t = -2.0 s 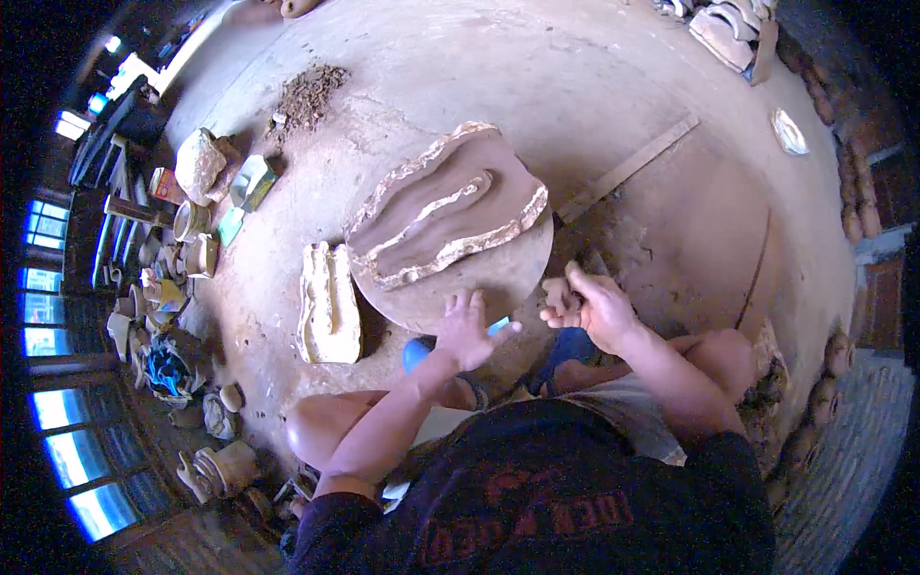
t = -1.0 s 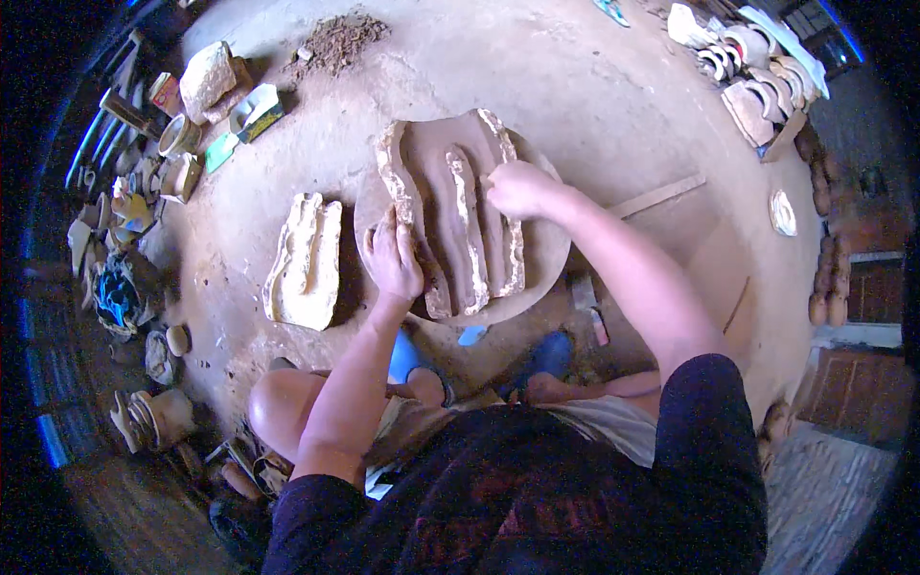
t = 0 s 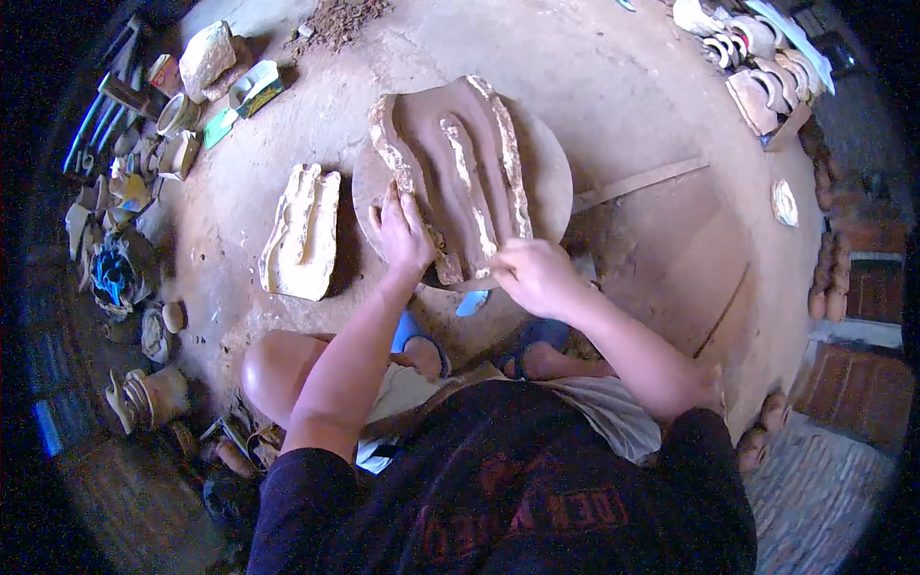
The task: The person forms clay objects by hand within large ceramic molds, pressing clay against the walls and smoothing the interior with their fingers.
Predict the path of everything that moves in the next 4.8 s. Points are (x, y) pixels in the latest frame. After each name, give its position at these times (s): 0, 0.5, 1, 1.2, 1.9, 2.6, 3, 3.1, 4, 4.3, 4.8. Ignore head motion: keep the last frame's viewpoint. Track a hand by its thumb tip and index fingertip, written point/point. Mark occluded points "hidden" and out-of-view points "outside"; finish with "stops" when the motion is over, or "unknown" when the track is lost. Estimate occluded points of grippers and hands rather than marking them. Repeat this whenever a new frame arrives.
large clay-lined plaster mold: (453, 180) (456, 179) (455, 179) (454, 177) (431, 160) stops
round turntable: (463, 194) (463, 194) (463, 194) (468, 188) (428, 181) stops
small wad of clay scraps: hidden hidden (576, 208) (555, 203) (765, 473) hidden hidden hidden hidden hidden hidden
large lump of clay: hidden hidden hidden hidden hidden (718, 539) (718, 539) (718, 539) (725, 523) (731, 540) (729, 502)
left hand: (407, 197)/(394, 184) (417, 203)/(398, 188) (418, 200)/(392, 189) (419, 201)/(395, 192) (437, 146)/(419, 130) (330, 129)/(322, 133) (323, 151)/(316, 158) (320, 148)/(312, 157) (264, 136)/(264, 153) (276, 130)/(276, 149) (247, 137)/(255, 144)
right hand: (499, 272)/(495, 263) (512, 285)/(495, 256) (557, 208)/(562, 196) (547, 199)/(544, 200) (761, 462)/(758, 461) outside outside (645, 569)/outside (684, 510)/(684, 516) (693, 514)/(684, 525) (696, 495)/(697, 505)

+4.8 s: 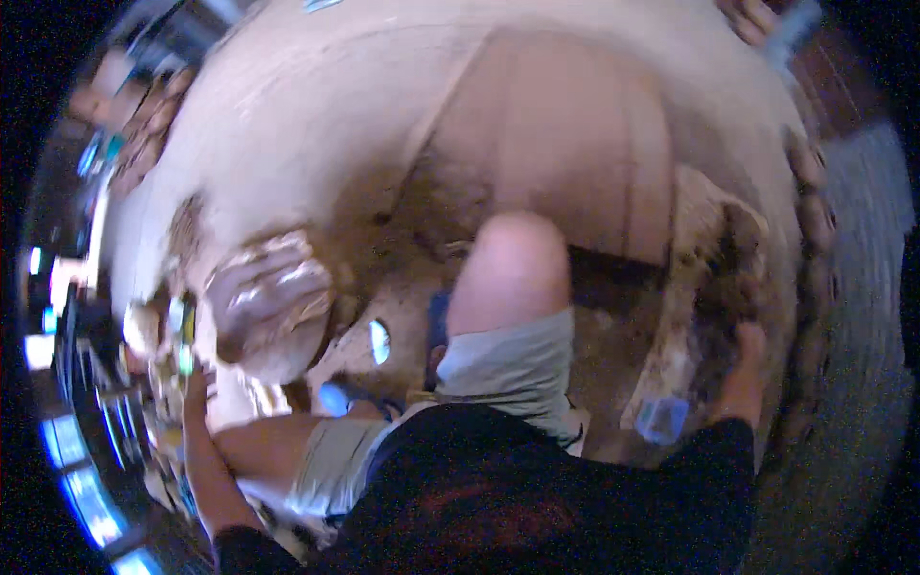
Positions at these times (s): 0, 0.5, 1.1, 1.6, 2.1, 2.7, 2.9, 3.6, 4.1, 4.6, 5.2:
large clay-lined plaster mold: (267, 292) (267, 292) (267, 292) (276, 290) (270, 290) (216, 337) stops
round turntable: (270, 310) (270, 310) (270, 310) (285, 292) (285, 290) (267, 309) stops
large lump of clay: (749, 302) (738, 316) (236, 330) (277, 384) (266, 388) (226, 408) (185, 341) (187, 450) (202, 443) (173, 391) (209, 384)
left hand: (191, 359)/(201, 358) (193, 338)/(207, 349) (250, 282)/(288, 264) (296, 333)/(320, 328) (281, 348)/(300, 340) (258, 347)/(225, 345) (251, 347)/(249, 338) (214, 370)/(242, 337) (251, 362)/(297, 364) (190, 406)/(190, 356) (186, 360)/(222, 317)
right hand: (732, 317)/(746, 324) (739, 310)/(755, 304) (287, 331)/(294, 288) (313, 237)/(332, 235) (325, 255)/(329, 251) (284, 322)/(285, 335) (234, 251)/(248, 242) (247, 453)/(200, 377) (274, 416)/(246, 361) (199, 305)/(209, 311) (191, 426)/(170, 335)

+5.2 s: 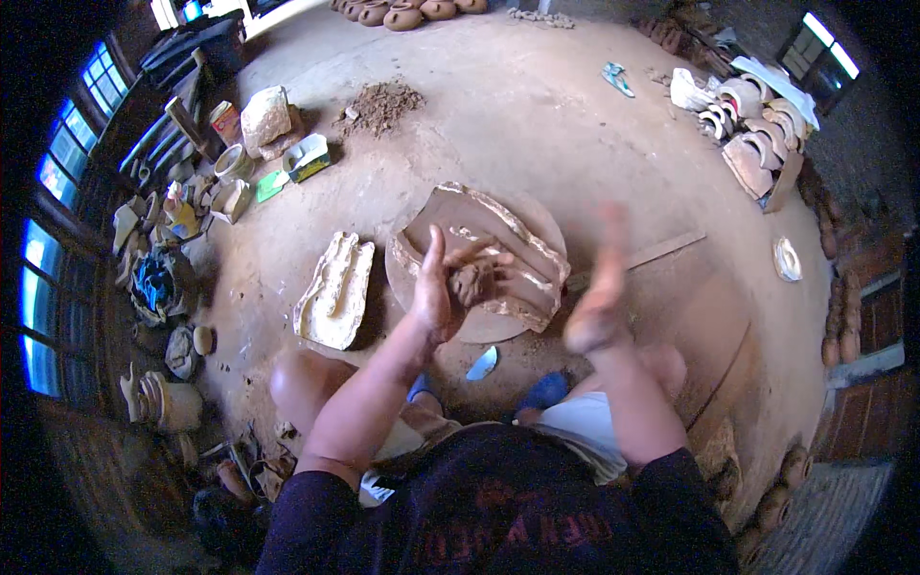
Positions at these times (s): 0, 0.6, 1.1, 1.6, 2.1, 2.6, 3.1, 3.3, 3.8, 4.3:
large lump of clay: (473, 283) (520, 313) (542, 308) (481, 275) (512, 326) (517, 349) (524, 314) (531, 311) (481, 240) (479, 239)
small piece of clay: hidden hidden hidden hidden hidden hidden hidden hidden (576, 300) (527, 275)
left hand: (446, 231)/(507, 247) (465, 263)/(517, 275) (425, 235)/(460, 231) (427, 219)/(507, 224) (471, 263)/(522, 245) (505, 285)/(548, 344) (530, 321)/(528, 285) (535, 327)/(535, 290) (501, 239)/(477, 207) (482, 225)/(522, 209)
right hand: (534, 325)/(528, 224) (516, 318)/(535, 297) (512, 327)/(537, 306) (553, 315)/(524, 207) (541, 320)/(537, 228) (514, 338)/(531, 325) (518, 345)/(528, 318) (516, 340)/(525, 317) (580, 280)/(570, 310) (527, 306)/(519, 220)

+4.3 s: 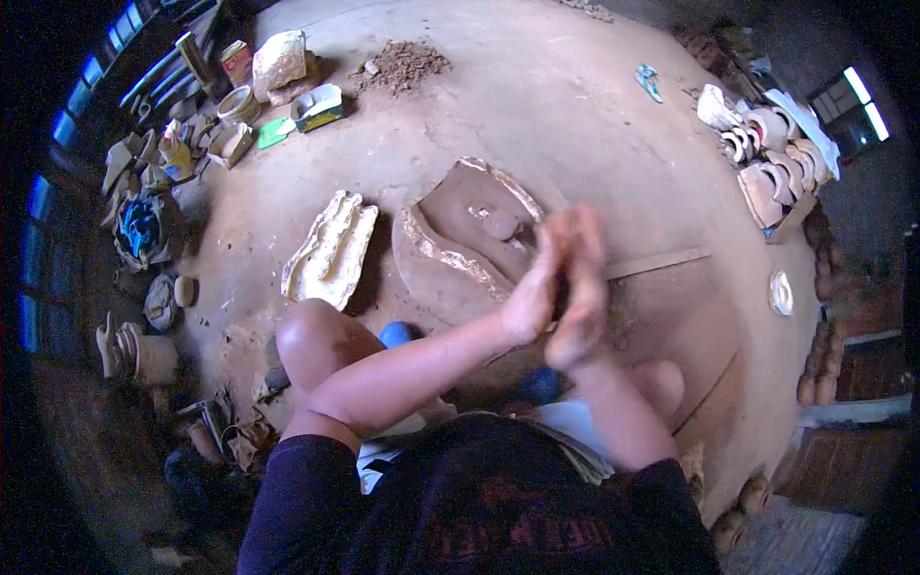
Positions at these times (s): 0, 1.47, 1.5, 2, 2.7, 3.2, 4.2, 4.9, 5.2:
small piece of clay: (562, 287) (513, 299) (512, 298) (513, 289) (470, 261) (427, 219) (427, 227) (440, 238) (445, 235)
left hand: (521, 224)/(557, 209) (464, 254)/(489, 225) (465, 250)/(489, 219) (489, 265)/(490, 206) (442, 216)/(446, 187) (395, 211)/(384, 205) (409, 234)/(409, 228) (405, 225)/(407, 220) (404, 219)/(407, 213)
right hand: (569, 331)/(564, 226) (565, 249)/(525, 220) (562, 253)/(521, 222) (544, 238)/(501, 220) (501, 213)/(462, 204) (413, 226)/(416, 216) (420, 229)/(432, 230) (437, 242)/(446, 237) (442, 242)/(450, 236)

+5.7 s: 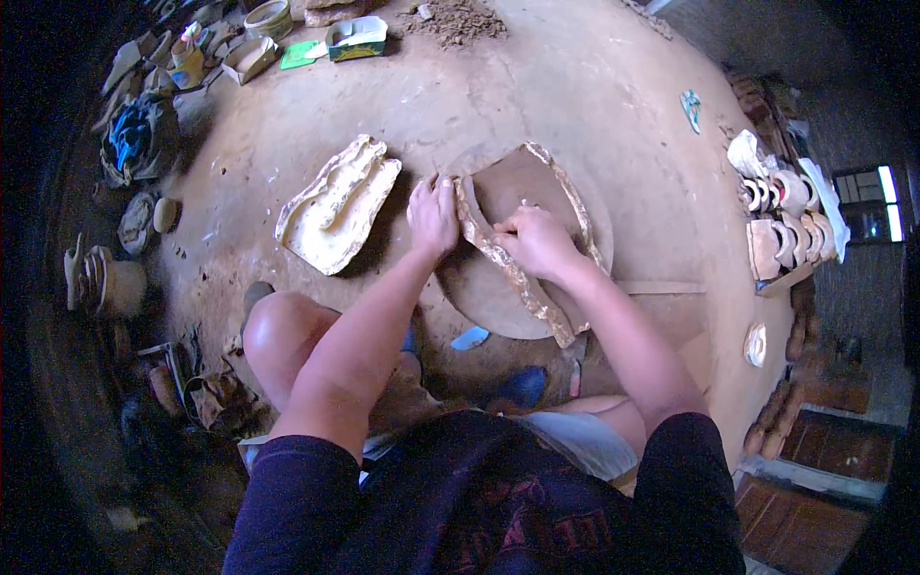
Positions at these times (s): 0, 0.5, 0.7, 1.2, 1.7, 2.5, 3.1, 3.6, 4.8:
small piece of clay: (502, 230) (509, 232) (512, 238) (517, 248) (524, 257) (535, 274) (535, 292) (544, 301) (553, 323)
left hand: (449, 185)/(449, 178) (446, 179)/(443, 170) (446, 176)/(444, 172) (448, 173)/(446, 172) stops
right hand: (497, 237)/(503, 229) (507, 239)/(512, 238) (509, 245)/(515, 242) (514, 250)/(519, 254) (520, 257)/(525, 263) (524, 276)/(530, 276) (528, 295)/(533, 287) (535, 305)/(536, 299) (543, 324)/(547, 315)

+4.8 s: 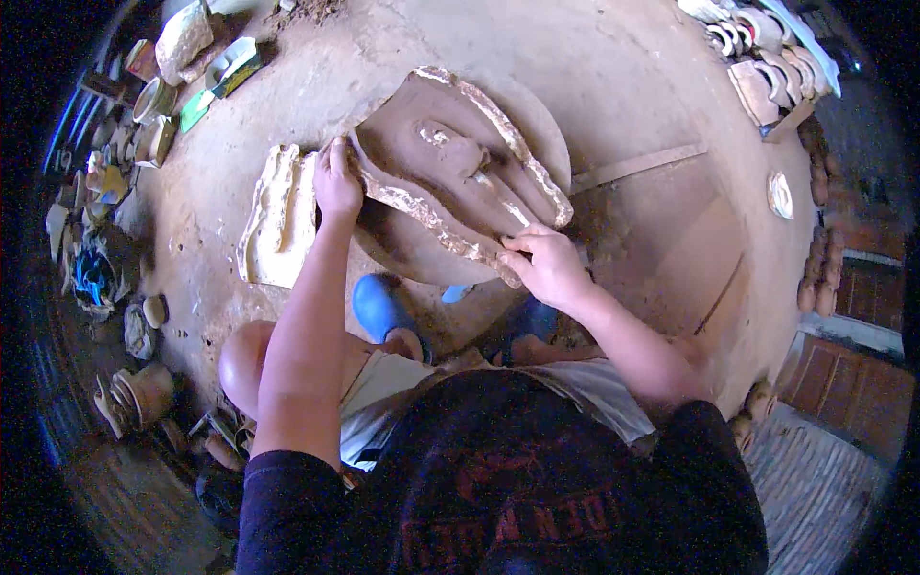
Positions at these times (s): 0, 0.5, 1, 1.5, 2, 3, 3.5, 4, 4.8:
large clay-lined plaster mold: (460, 172) (453, 173) (455, 172) (459, 171) (457, 165) (461, 158) (434, 164) (434, 164) (449, 158)
small piece of clay: (517, 252) (522, 258) (545, 257) (551, 264) hidden hidden (411, 214) (429, 227) (368, 188)
left hand: (340, 143)/(339, 141) (334, 146)/(332, 144) (334, 146)/(337, 144) (335, 156)/(335, 153) (339, 184)/(334, 177) (373, 224)/(362, 209) (397, 205)/(407, 210) (415, 210)/(426, 231) (362, 188)/(347, 186)
right hand: (504, 257)/(508, 245) (510, 261)/(517, 250) (531, 269)/(539, 262) (532, 272)/(539, 254) (504, 269)/(510, 217) (397, 252)/(403, 206) (420, 233)/(414, 206) (429, 231)/(434, 232) (371, 190)/(381, 189)

